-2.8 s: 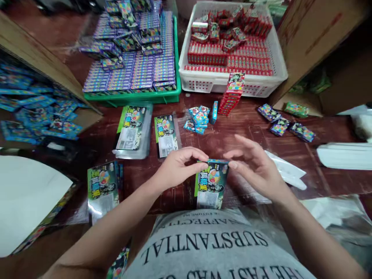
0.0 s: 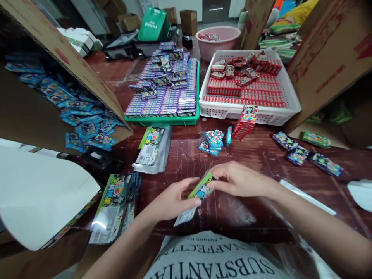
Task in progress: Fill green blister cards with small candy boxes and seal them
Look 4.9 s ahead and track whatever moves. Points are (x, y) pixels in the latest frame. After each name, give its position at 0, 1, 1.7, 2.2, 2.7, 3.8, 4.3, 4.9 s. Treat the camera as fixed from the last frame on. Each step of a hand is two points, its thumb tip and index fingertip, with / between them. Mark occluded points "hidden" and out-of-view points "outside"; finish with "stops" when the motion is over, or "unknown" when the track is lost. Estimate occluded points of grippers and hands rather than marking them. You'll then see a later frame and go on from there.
green blister card: (196, 197) (195, 183) stops
blue candy box: hidden hidden (226, 155) (235, 169) (245, 179) (260, 180) (254, 187) hidden
purple candy box: hidden hidden hidden hidden (173, 113) (237, 182) stops
green candy box: (316, 139) (316, 139) (316, 139) (316, 139) (316, 139) (297, 171) (308, 184) (256, 181)
left hand: (200, 202)/(205, 183) (155, 164)/(152, 158) (155, 90)/(156, 92) (160, 94)/(155, 94) (175, 105)/(177, 102) (240, 192)/(247, 169) (260, 198)/(268, 177) (251, 200)/(251, 167)

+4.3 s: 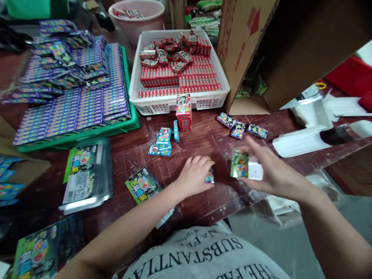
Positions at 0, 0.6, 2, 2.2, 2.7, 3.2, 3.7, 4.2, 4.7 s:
green blister card: (148, 194) (148, 194) (142, 208) (137, 211) (131, 218) (141, 231) (134, 226) (136, 226) (139, 225)
blue candy box: (209, 177) hidden (174, 181) (174, 181) (165, 181) (163, 186) (164, 206) (166, 208) (167, 208)
purple candy box: (193, 180) (194, 179) (187, 178) (187, 178) (177, 181) (176, 194) (175, 207) (177, 209) (179, 210)
green candy box: (239, 164) (199, 179) stops
red candy box: (184, 104) (184, 104) (212, 175) (216, 165) (195, 175) (189, 169) (188, 182) (193, 186) hidden
left hand: (214, 186)/(217, 164) (206, 193)/(201, 161) (148, 223)/(167, 203) (156, 234)/(170, 199) (170, 237)/(175, 189) (147, 246)/(147, 212) (144, 239)/(137, 209) (143, 238)/(139, 207) (145, 237)/(142, 207)
right hand: (243, 176)/(247, 138) (207, 169)/(206, 131) (206, 190)/(199, 158) (211, 180)/(205, 152) (196, 187)/(188, 163) (166, 202)/(158, 180) (173, 217)/(159, 199) (175, 219)/(163, 202) (175, 221)/(167, 205)

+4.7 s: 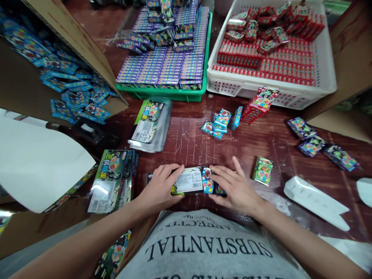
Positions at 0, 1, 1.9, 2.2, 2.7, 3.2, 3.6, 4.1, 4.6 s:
green blister card: (181, 181) (191, 177) (199, 177) (198, 177) (200, 177) (204, 177) (202, 175) (205, 173) (203, 175)
green candy box: (263, 170) (263, 170) (263, 170) (263, 170) (263, 170) (250, 185) (249, 169) (242, 171) (235, 170)
red candy box: hidden hidden (225, 185) (232, 175) (222, 180) (225, 178) hidden hidden hidden
left hand: (179, 192)/(186, 168) (187, 192)/(196, 166) (196, 192)/(205, 166) (195, 191)/(203, 166) (197, 192)/(205, 166) (199, 192)/(208, 166) (197, 189)/(206, 163) (202, 186)/(206, 159) (204, 188)/(206, 160)
right hand: (211, 194)/(207, 178) (224, 195)/(216, 172) (227, 192)/(219, 172) (232, 189)/(229, 168) (219, 197)/(218, 169) (252, 196)/(242, 170) (244, 184)/(235, 159) (237, 187)/(236, 161) (235, 187)/(232, 158)

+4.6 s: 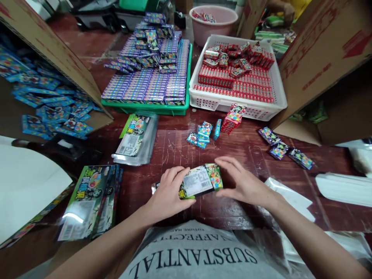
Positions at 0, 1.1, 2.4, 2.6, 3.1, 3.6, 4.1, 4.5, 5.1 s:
green blister card: (189, 184) (203, 182) (201, 190) (201, 189) (199, 188) (200, 190) (203, 190) (212, 187) (238, 204)
green candy box: (214, 176) (223, 147) (207, 144) (206, 152) (200, 160) hidden hidden hidden hidden
left hand: (191, 199)/(192, 170) (203, 167)/(203, 160) (200, 181)/(197, 157) (199, 182)/(196, 161) (195, 180)/(190, 161) (195, 164)/(196, 160) (202, 164)/(202, 164) (210, 164)/(208, 163) (265, 191)/(268, 193)
right hand: (219, 194)/(214, 166) (225, 152)/(219, 147) (218, 148)/(216, 136) (213, 156)/(208, 148) (214, 172)/(215, 160) (214, 170)/(212, 164) (216, 164)/(216, 167) (250, 174)/(244, 161) (274, 171)/(270, 173)

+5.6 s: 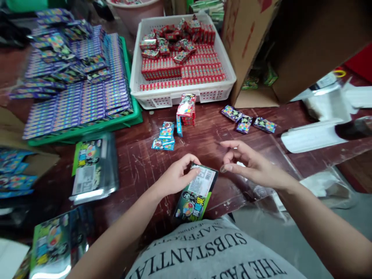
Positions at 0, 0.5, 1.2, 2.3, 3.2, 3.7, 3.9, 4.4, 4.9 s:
green blister card: (196, 194) (189, 198) (153, 166) (179, 203) (174, 211) (176, 212) (178, 213) (148, 224) (63, 250)
green blister card: (87, 166) (87, 166) (87, 166) (87, 166) (87, 166) (87, 166) (87, 166) (87, 166) (85, 173)
left hand: (201, 170)/(201, 168) (193, 177)/(194, 171) (128, 178)/(109, 163) (167, 186)/(166, 180) (167, 185)/(169, 183) (173, 188)/(174, 184) (173, 189)/(175, 183) (132, 214)/(122, 195) (72, 258)/(27, 256)
right hand: (228, 167)/(221, 146) (200, 172)/(194, 147) (191, 173)/(203, 148) (187, 179)/(190, 154) (180, 182)/(191, 147) (185, 193)/(188, 190) (181, 189)/(183, 185) (149, 194)/(148, 183) (68, 226)/(56, 211)

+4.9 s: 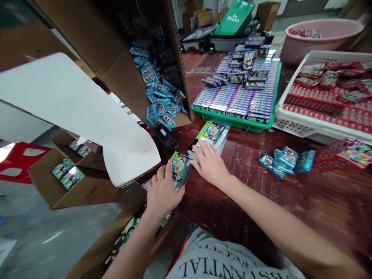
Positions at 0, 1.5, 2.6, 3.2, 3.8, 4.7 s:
green blister card: (176, 172) (191, 158) stops
green blister card: (208, 138) (268, 243) (255, 198) stops
blue candy box: hidden hidden hidden (290, 170) (341, 216) (324, 201)
left hand: (181, 183)/(170, 161) (286, 263)/(286, 230) (272, 123)/(265, 110) (274, 116)/(274, 112) (329, 228)/(332, 191) (309, 224)/(324, 177)
right hand: (191, 163)/(191, 149) (320, 264)/(307, 255) (287, 158)/(298, 141) (286, 172)/(297, 152) (354, 226)/(346, 197) (327, 220)/(353, 181)

